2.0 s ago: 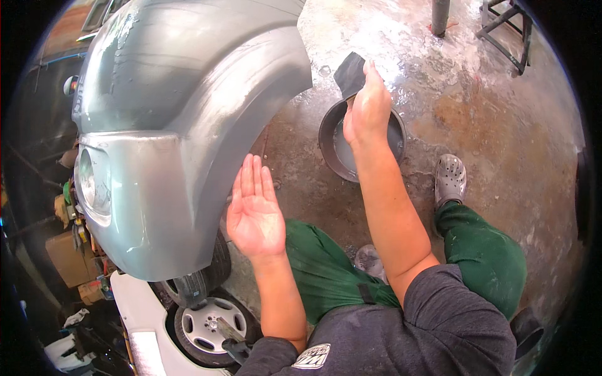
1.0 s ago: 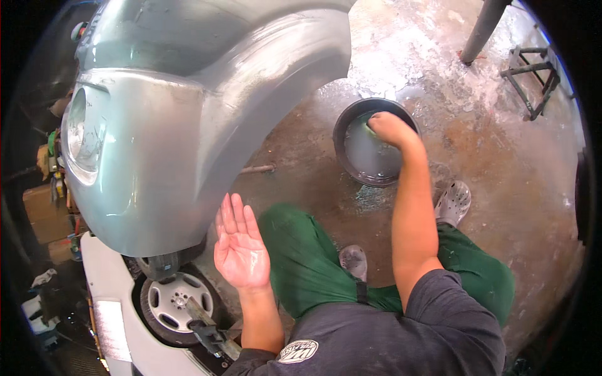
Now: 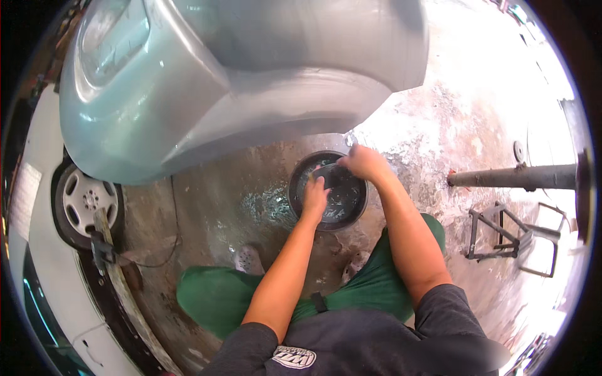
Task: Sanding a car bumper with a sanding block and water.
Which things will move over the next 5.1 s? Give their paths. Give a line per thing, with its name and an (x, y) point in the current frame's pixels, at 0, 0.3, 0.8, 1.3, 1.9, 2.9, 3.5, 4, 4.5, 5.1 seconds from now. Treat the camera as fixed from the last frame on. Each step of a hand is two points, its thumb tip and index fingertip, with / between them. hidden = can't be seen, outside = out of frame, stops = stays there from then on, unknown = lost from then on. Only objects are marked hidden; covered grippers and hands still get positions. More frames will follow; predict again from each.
black sandpaper-wrapped sanding block: (330, 175) (326, 186) (253, 186) (140, 188) (161, 170) (293, 126) (334, 172) (357, 175) (381, 158) outside
left hand: (328, 177)/(336, 172) (329, 181)/(329, 186) (154, 190)/(161, 155) (136, 182)/(145, 166) (166, 157)/(144, 166) (316, 153)/(285, 118) (307, 157)/(304, 147) (271, 135)/(278, 116) (285, 137)/(290, 124) (277, 135)/(293, 104)
right hand: (342, 163)/(350, 155) (354, 123)/(356, 121) (382, 102)/(352, 95) (370, 105)/(347, 104) (375, 102)/(351, 101) (369, 110)/(345, 113) (334, 175)/(331, 172) (355, 168)/(348, 163) (388, 157)/(387, 143) outside

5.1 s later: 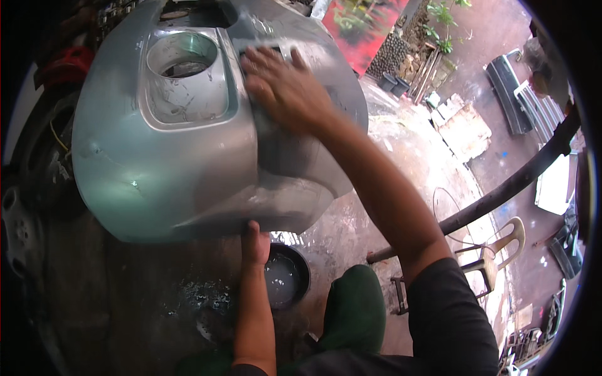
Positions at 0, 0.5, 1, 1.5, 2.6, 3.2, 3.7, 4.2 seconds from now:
black sandpaper-wrapped sanding block: (263, 64) (267, 141) (275, 129) (300, 199) (247, 122) (257, 130) (280, 267) hidden
left hand: (248, 226)/(255, 203) (240, 229)/(245, 204) (242, 235)/(252, 206) (240, 229)/(252, 204) (229, 222)/(243, 208) (240, 223)/(251, 200) (237, 230)/(250, 208) (238, 229)/(245, 212)
right hand: (247, 104)/(246, 71) (255, 187)/(251, 146) (254, 168)/(253, 127) (280, 226)/(285, 192) (238, 167)/(248, 109) (246, 160)/(256, 111) (289, 271)/(283, 259) (259, 301)/(259, 292)

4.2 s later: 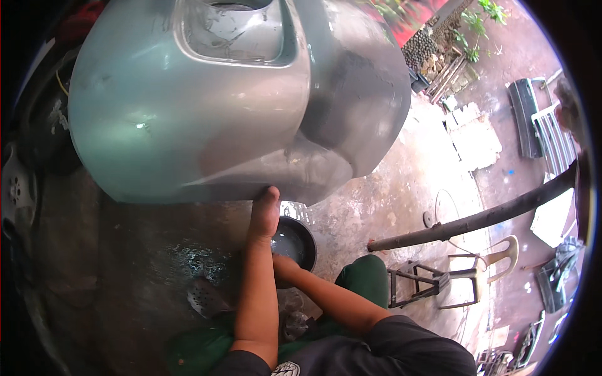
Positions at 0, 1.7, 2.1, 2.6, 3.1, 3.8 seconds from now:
black sandpaper-wrapped sanding block: hidden (334, 135) (347, 128) (327, 135) (321, 136) (279, 157)
left hand: (257, 194)/(265, 175) (280, 191)/(283, 173) (277, 191)/(279, 173) (266, 193)/(274, 169) (262, 195)/(274, 169) unknown
right hand: (260, 273)/(261, 264) (312, 135)/(336, 132) (326, 129)/(345, 124) (307, 135)/(341, 129) (302, 131)/(330, 128) (286, 175)/(304, 139)

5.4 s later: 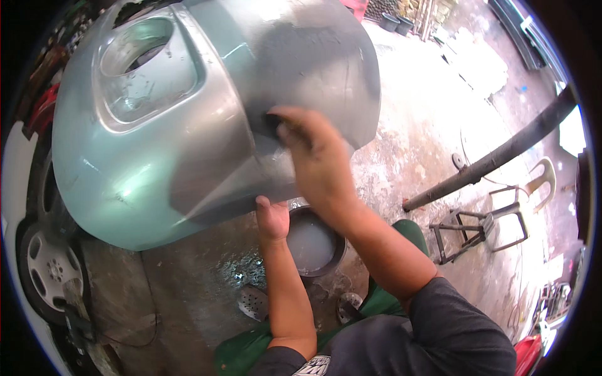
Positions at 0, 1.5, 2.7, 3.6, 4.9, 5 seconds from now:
black sandpaper-wrapped sanding block: (279, 128) (284, 97) (323, 135) (299, 134) (239, 178) (223, 176)
right hand: (285, 133)/(281, 116) (265, 87)/(287, 77) (307, 132)/(329, 119) (285, 136)/(305, 117) (227, 185)/(249, 132) (216, 183)/(236, 118)

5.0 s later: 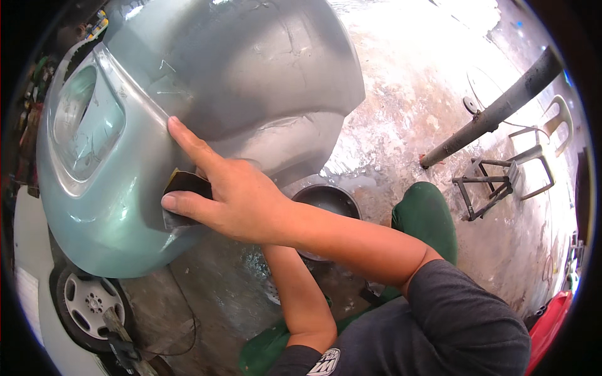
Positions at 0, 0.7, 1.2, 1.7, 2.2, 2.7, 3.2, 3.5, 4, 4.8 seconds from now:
black sandpaper-wrapped sanding block: (186, 196) (285, 196) (323, 226) (245, 156) (242, 148) (261, 154) (242, 155) (235, 187) (243, 162) (315, 217)
right hand: (179, 206)/(184, 129) (272, 227)/(277, 162) (333, 233)/(331, 228) (242, 176)/(220, 137) (259, 164)/(221, 142) (271, 167)/(235, 145) (258, 179)/(225, 146) (253, 195)/(219, 182) (256, 180)/(221, 161) (320, 223)/(320, 219)

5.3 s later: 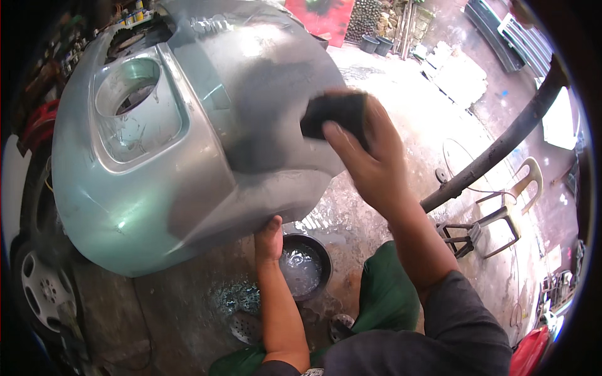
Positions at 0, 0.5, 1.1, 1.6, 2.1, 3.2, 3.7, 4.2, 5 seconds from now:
black sandpaper-wrapped sanding block: (336, 117) (279, 65) (296, 45) (248, 52) (222, 96) (266, 118) (271, 162) (264, 140) (313, 97)
left hand: (276, 220)/(265, 199) (271, 224)/(269, 202) (262, 231)/(255, 219) (261, 226)/(254, 219) (272, 219)/(262, 209) (291, 216)/(291, 210) (289, 219)/(286, 208) (287, 220)/(285, 210) (291, 222)/(290, 214)
right hand: (326, 129)/(335, 112) (246, 98)/(275, 58) (269, 60)/(288, 34) (236, 63)/(259, 34) (219, 110)/(225, 71) (237, 161)/(258, 110) (253, 204)/(260, 155) (249, 182)/(258, 134) (287, 120)/(320, 83)

